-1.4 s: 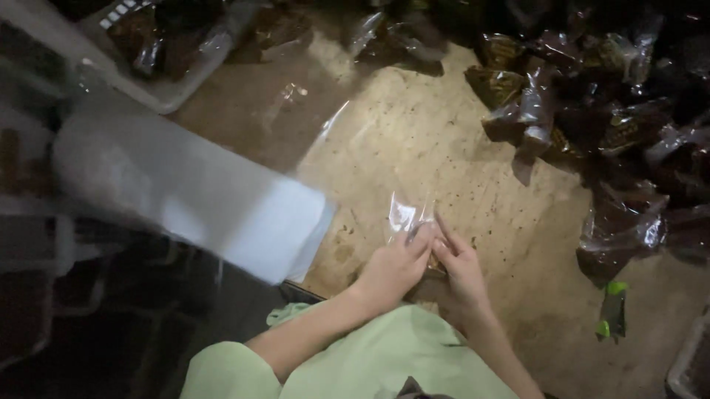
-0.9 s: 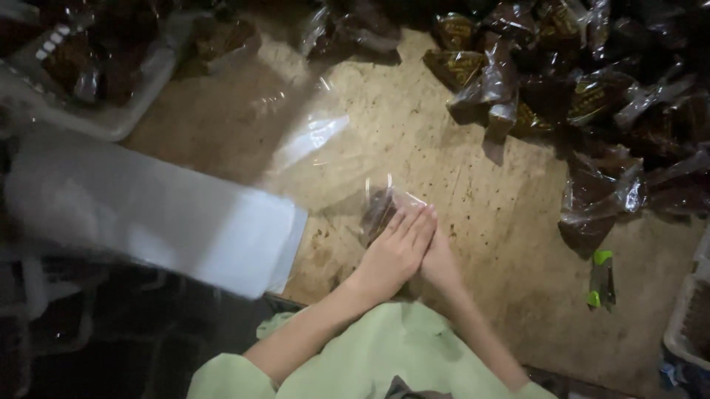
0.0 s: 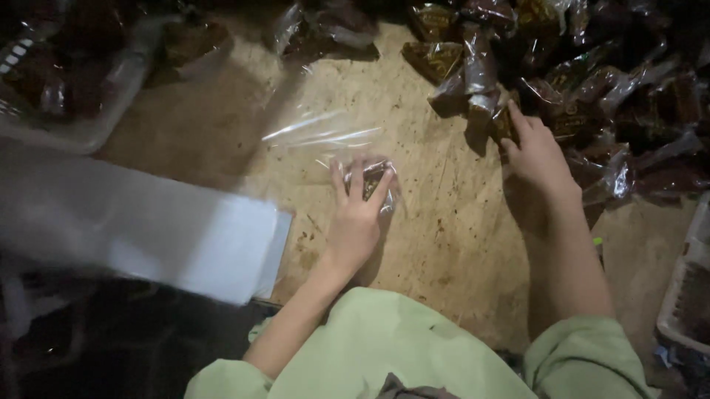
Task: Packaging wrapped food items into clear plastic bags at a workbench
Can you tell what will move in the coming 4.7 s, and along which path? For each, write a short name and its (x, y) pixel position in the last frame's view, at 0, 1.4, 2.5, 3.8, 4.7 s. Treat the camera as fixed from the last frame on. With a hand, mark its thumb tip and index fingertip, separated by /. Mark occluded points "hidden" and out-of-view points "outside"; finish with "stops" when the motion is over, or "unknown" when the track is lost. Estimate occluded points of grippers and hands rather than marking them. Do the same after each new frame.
clear plastic bag: (333, 144) (336, 128) (353, 135) (372, 127) (364, 117)
wrapped brown food wedge: (368, 181) (364, 160) (386, 155) (384, 141) (380, 136)
wrapped brown food wedge: (499, 120) (463, 164) (416, 219) (408, 159) (403, 148)
left hand: (382, 207)/(390, 177) (378, 191)/(373, 157) (406, 189)/(412, 166) (419, 188)/(436, 157) (396, 175)/(428, 156)
right hand: (501, 144)/(510, 106) (463, 178)/(471, 152) (406, 252)/(416, 232) (550, 126)/(572, 129) (472, 104)/(461, 97)

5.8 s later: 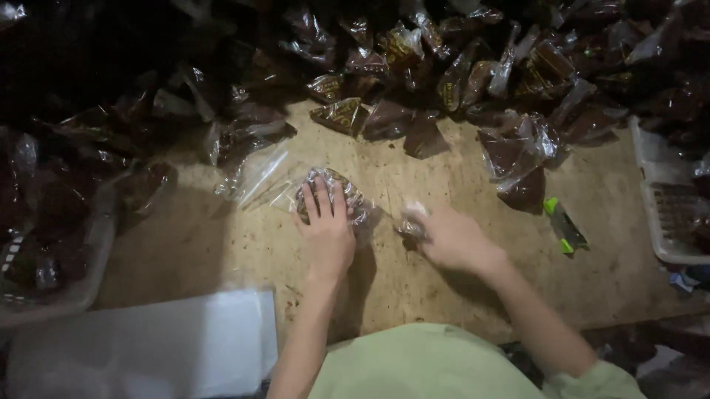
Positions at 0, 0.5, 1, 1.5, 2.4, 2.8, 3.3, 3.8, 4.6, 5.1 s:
clear plastic bag: (305, 186) (302, 184) (329, 178) (310, 185) (299, 179) (298, 183) (297, 186) (296, 187) (299, 176) (290, 167)
wrapped brown food wedge: (319, 193) (319, 190) (325, 175) (304, 183) (285, 171) (285, 170) (284, 176) (279, 173) (272, 152) (258, 148)
wrapped brown food wedge: (344, 199) (342, 190) (349, 190) (329, 194) (311, 187) (308, 188) (312, 192) (302, 184) (290, 167) (280, 162)
wrapped brown food wedge: (412, 225) (373, 226) (378, 224) (341, 220) (315, 212) (320, 213) (329, 214) (322, 197) (313, 186) (303, 182)
wrapped brown food wedge: (339, 115) (339, 115) (339, 115) (329, 118) (393, 110) (417, 143) (383, 256) (356, 211) (333, 200) (327, 194)
left hand: (350, 219)/(337, 186) (365, 223)/(363, 197) (365, 235)/(377, 215) (346, 260)/(353, 213) (329, 242)/(311, 219) (340, 240)/(318, 218) (348, 234)/(346, 212) (364, 227)/(355, 203) (378, 228)/(374, 205) (357, 209)/(346, 184)
right hand: (419, 248)/(407, 225) (366, 243)/(358, 223) (384, 228)/(378, 212) (332, 153)/(323, 128) (384, 130)/(386, 122) (406, 163)/(408, 144) (388, 284)/(377, 264) (366, 220)/(374, 220) (350, 226)/(358, 231) (437, 103)/(441, 85)

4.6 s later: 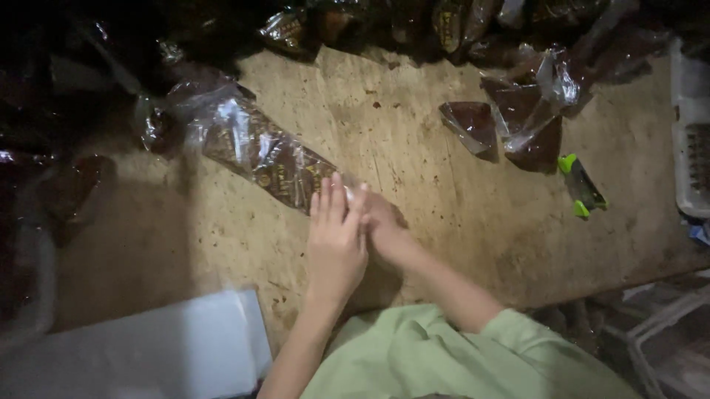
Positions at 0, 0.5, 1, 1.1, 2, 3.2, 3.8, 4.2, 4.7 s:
clear plastic bag: (270, 157) (255, 148) (248, 155) (249, 152) (241, 161) (255, 161) (265, 163) (282, 186) (401, 292)
wrapped brown food wedge: (227, 133) (209, 128) (207, 133) (206, 129) (195, 144) (202, 137) (220, 134) (232, 147) hidden
wrapped brown food wedge: (255, 150) (241, 143) (236, 150) (236, 147) (228, 155) (237, 151) (248, 151) (262, 170) hidden
wrapped brown food wedge: (286, 172) (274, 167) (267, 172) (268, 169) (266, 180) (271, 172) (274, 171) (289, 190) hidden
wrapped brown food wedge: (316, 180) (309, 172) (307, 185) (310, 183) (296, 191) (301, 191) (308, 187) (325, 216) hidden
wrapped brown food wedge: (448, 24) (455, 8) (610, 85) (588, 137) (446, 220) (353, 212) (336, 206) (342, 227) hidden
left hand: (371, 215)/(365, 185) (344, 191)/(329, 162) (298, 199)/(312, 172) (302, 206)/(312, 172) (334, 222)/(337, 208) (334, 223)/(339, 201) (348, 226)/(348, 202) (368, 249)/(380, 246) (454, 342)/(414, 306)
right hand: (339, 210)/(349, 213) (437, 39)/(443, 12) (577, 107)/(602, 63) (566, 166)/(554, 142) (451, 243)/(427, 226) (346, 199)/(334, 176) (343, 226)/(332, 207) (335, 232)/(323, 185) (417, 323)/(382, 324)

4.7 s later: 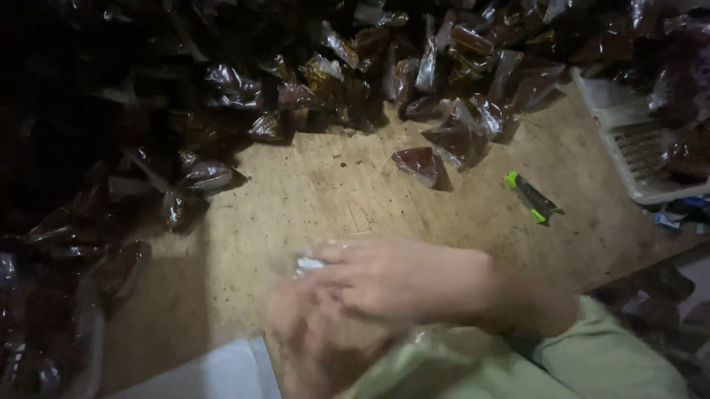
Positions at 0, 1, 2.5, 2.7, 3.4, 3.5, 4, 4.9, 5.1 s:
clear plastic bag: (327, 283) (317, 262) (368, 286) (375, 297) (361, 299) (360, 299) (360, 303) (384, 276) (376, 280)
green and black stapler: (532, 197) (532, 197) (532, 197) (532, 197) (532, 197) (532, 197) (526, 196) (519, 318) (470, 279)
left hand: (387, 325)/(336, 291) (335, 279)/(326, 290) (369, 308)/(376, 284) (378, 301)/(386, 296) (346, 298)/(338, 289) (339, 296)/(343, 290) (345, 303)/(342, 300) (396, 285)/(394, 280) (393, 286)/(390, 280)
right hand: (342, 304)/(308, 303) (315, 285)/(315, 249) (379, 319)/(378, 305) (388, 319)/(390, 300) (385, 308)/(343, 299) (372, 310)/(342, 294) (487, 189)/(506, 176) (513, 337)/(490, 294) (428, 281)/(436, 251)

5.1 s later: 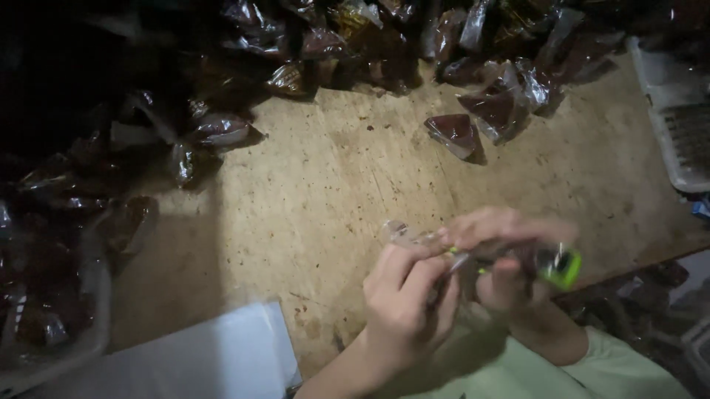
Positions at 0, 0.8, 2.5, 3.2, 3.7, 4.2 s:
clear plastic bag: (433, 260) (438, 275) (680, 271) hidden hidden hidden
green and black stapler: (521, 264) (513, 197) (518, 206) stops
clear plastic bag: hidden hidden (170, 351) (161, 326) (147, 288) (274, 285)
wrapped brown food wedge: (453, 134) (453, 134) (453, 134) (474, 142) (528, 167) (578, 48)
left hand: (454, 269)/(449, 262) (457, 322)/(448, 235) (251, 361)/(242, 371) unknown
right hand: (506, 268)/(512, 234) (545, 161)/(500, 158) (689, 273)/(682, 268) (445, 152)/(462, 129) (505, 171)/(518, 180) (564, 46)/(583, 53)

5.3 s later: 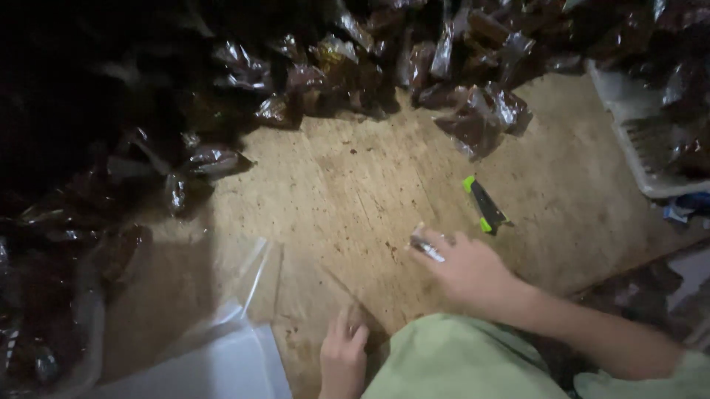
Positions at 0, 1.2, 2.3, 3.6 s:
clear plastic bag: (277, 294) (292, 255) (289, 229) (275, 220)
wrapped brown food wedge: (425, 246) (344, 271) (325, 250) (326, 235)
wrapped brown food wedge: hidden hidden (487, 61) (475, 97)
left hand: (355, 327)/(361, 336) (368, 291)/(362, 261) (333, 265)/(341, 236) (343, 259)/(321, 231)
right hand: (443, 271)/(410, 248) (364, 280)/(360, 253) (481, 83)/(464, 68) (471, 121)/(487, 111)

